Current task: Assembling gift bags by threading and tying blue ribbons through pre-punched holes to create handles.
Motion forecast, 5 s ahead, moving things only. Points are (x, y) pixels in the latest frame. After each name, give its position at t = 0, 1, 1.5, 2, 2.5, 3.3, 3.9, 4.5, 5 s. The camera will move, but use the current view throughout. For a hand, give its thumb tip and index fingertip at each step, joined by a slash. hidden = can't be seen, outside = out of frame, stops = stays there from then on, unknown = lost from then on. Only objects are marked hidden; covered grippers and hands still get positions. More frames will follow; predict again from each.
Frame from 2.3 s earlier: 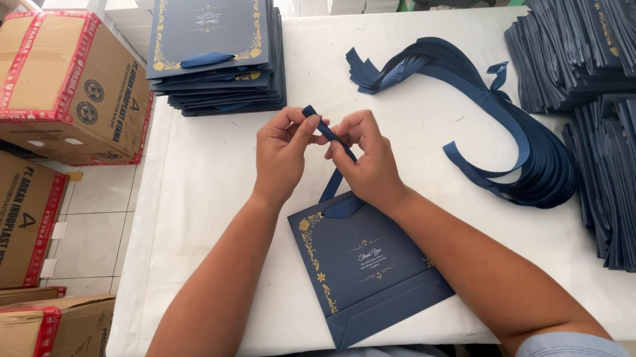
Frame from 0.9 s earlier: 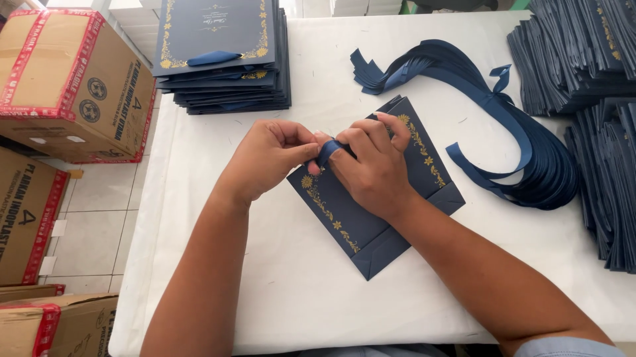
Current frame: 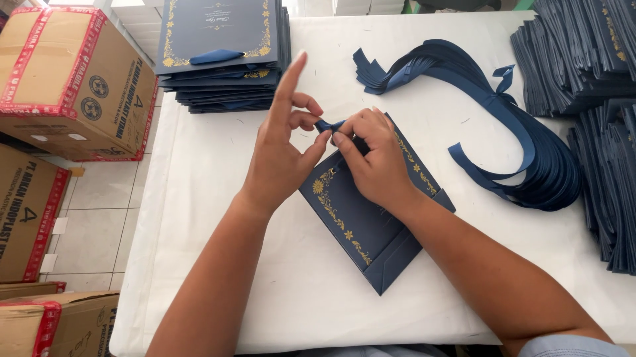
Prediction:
navy gift bag with gold floral border: (376, 210) (382, 209) (382, 216) (382, 216) (382, 216) (382, 216) (382, 216) (394, 220) (389, 215)
blue satin ribbon: (329, 127) (343, 135) (339, 145) (345, 150) (343, 140) (352, 136) (348, 137) (344, 130) (343, 134)
left hand: (328, 132)/(300, 62) (332, 134)/(320, 78) (319, 128)/(302, 72) (323, 133)/(300, 80) (336, 134)/(336, 121) (344, 130)/(347, 124) (338, 127)/(342, 125) (336, 123)/(339, 121) (335, 124)/(338, 120)
right hand: (337, 132)/(344, 146) (343, 140)/(356, 146) (341, 138)/(341, 138) (335, 139)/(334, 140) (341, 136)/(343, 135) (356, 130)/(359, 130) (347, 134)/(352, 132) (350, 130)/(348, 134) (349, 135)/(340, 140)

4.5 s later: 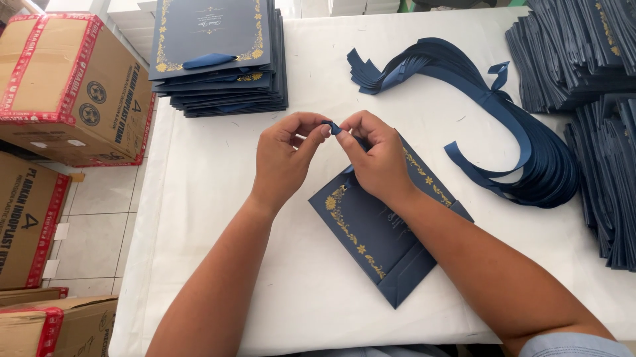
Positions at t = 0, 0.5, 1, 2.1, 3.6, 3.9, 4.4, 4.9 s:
navy gift bag with gold floral border: (388, 220) (382, 216) (386, 217) (372, 218) stops
blue satin ribbon: (336, 131) (335, 135) (337, 157) (327, 170) (325, 156) (320, 153) (316, 157) (320, 162)
left hand: (327, 125)/(330, 122) (326, 126)/(329, 122) (345, 140)/(336, 121) (337, 140)/(345, 146) (327, 123)/(331, 125) (324, 120)/(327, 123) (328, 128)/(315, 119) (333, 132)/(327, 118)
right hand: (342, 131)/(340, 135) (340, 136)/(332, 141) (335, 130)/(342, 128) (333, 142)/(336, 139) (339, 130)/(343, 123) (334, 134)/(337, 135) stops

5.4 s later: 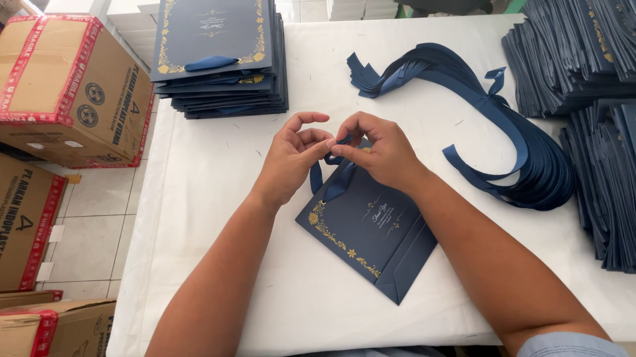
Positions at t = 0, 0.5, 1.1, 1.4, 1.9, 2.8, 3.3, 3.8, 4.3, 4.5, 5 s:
navy gift bag with gold floral border: (372, 219) (372, 219) (372, 219) (372, 219) (372, 219) (372, 219) (372, 219) (377, 211) (389, 200) (407, 199) (455, 228)
blue satin ribbon: (322, 169) (321, 170) (321, 168) (320, 166) (322, 169) (325, 168) (322, 159) (321, 154) (377, 124) (415, 162) (427, 262)
left hand: (334, 143)/(328, 118) (338, 146)/(335, 128) (340, 140)/(339, 136) (335, 134)/(337, 136) (338, 137)/(345, 145) (337, 139)/(344, 147) (328, 144)/(323, 121) (314, 132)/(317, 127) (339, 172)/(327, 179) (345, 213)/(366, 208) (420, 288)/(386, 290)
right hand: (332, 151)/(337, 141) (340, 148)/(344, 145) (346, 126)/(341, 130) (331, 146)/(333, 131) (339, 135)/(341, 138) (339, 135)/(340, 142) (326, 155)/(323, 134) (345, 123)/(343, 134) (421, 82)/(424, 75) (447, 107)/(431, 114) (455, 259)/(433, 278)

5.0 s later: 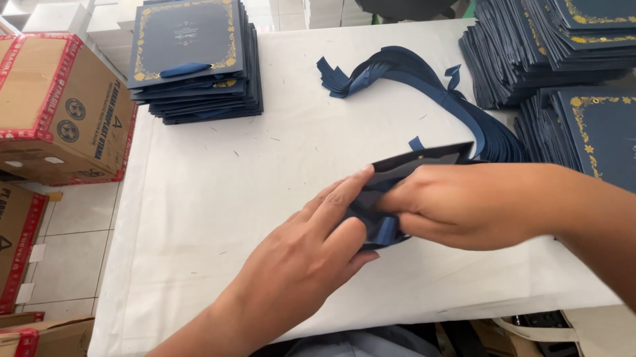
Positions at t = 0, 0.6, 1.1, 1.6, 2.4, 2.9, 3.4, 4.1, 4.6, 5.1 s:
navy gift bag with gold floral border: (402, 193) (407, 241) (380, 232) (369, 212) (342, 178) (326, 210) (342, 213) stops
blue satin ribbon: (383, 228) (376, 243) (371, 253) hidden hidden hidden hidden hidden hidden hidden
blue satin ribbon: hidden hidden hidden hidden hidden hidden hidden (523, 24) (345, 189) (404, 188)
left hand: (372, 248)/(341, 250) (383, 284)/(389, 219) (349, 258)/(344, 223) (347, 214)/(336, 210) (239, 174)/(295, 133) (317, 177)/(285, 139) (355, 247)/(365, 189) (343, 217)/(346, 155) (273, 142)/(299, 166) (314, 172)/(320, 155)
right hand: (405, 221)/(389, 243) (418, 264)/(395, 253) (394, 265)/(388, 234) (463, 241)/(386, 199) (390, 256)/(384, 225) (392, 202)/(392, 182) (465, 108)/(469, 113) (432, 95)/(422, 88) (442, 208)/(429, 214) (491, 196)/(485, 163)

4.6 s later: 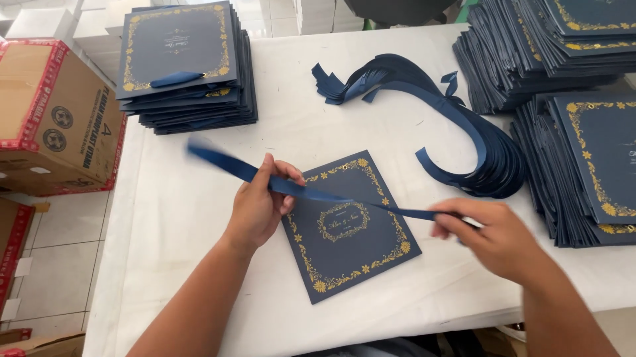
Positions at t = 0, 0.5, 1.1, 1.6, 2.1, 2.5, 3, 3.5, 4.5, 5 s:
blue satin ribbon: (343, 200) (403, 199) (434, 200) (443, 203) (444, 203) (436, 195) stops
left hand: (269, 154)/(296, 179) (311, 184)/(317, 167) (315, 180)/(311, 180) (333, 195)/(333, 189) (323, 195)/(329, 193) (323, 201)/(329, 197) (320, 195)/(323, 188) (325, 197)/(327, 190) (324, 195)/(323, 190) (324, 199)/(327, 196)
right hand: (441, 218)/(429, 224) (489, 204)/(483, 171) (339, 185)/(331, 185) (335, 201)/(331, 189) (344, 193)/(337, 192) (334, 200)/(329, 196) (333, 190)/(329, 195) (330, 201)/(334, 196) (335, 194)/(334, 194) (336, 194)/(330, 196)

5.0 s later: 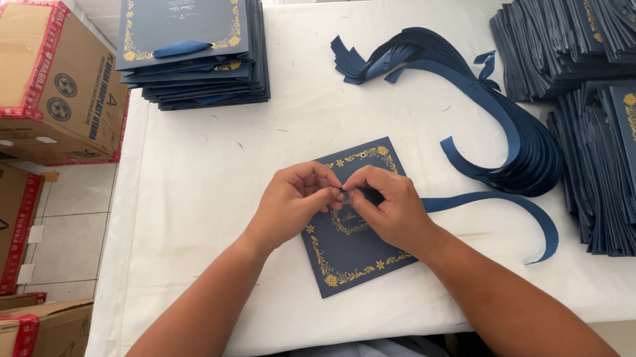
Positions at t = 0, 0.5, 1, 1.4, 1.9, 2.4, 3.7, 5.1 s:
left hand: (338, 193)/(342, 189) (332, 197)/(339, 194) (330, 193)/(339, 190) (337, 188)/(340, 182) (340, 188)/(343, 181) (338, 189)/(341, 182) (336, 197)/(340, 194) (351, 185)/(344, 149)
right hand: (352, 188)/(345, 190) (356, 186)/(350, 181) (348, 188)/(345, 191) (349, 184)/(343, 194) (349, 187)/(347, 187) (349, 190)/(346, 186) (345, 193)/(342, 193) (373, 162)/(373, 163)

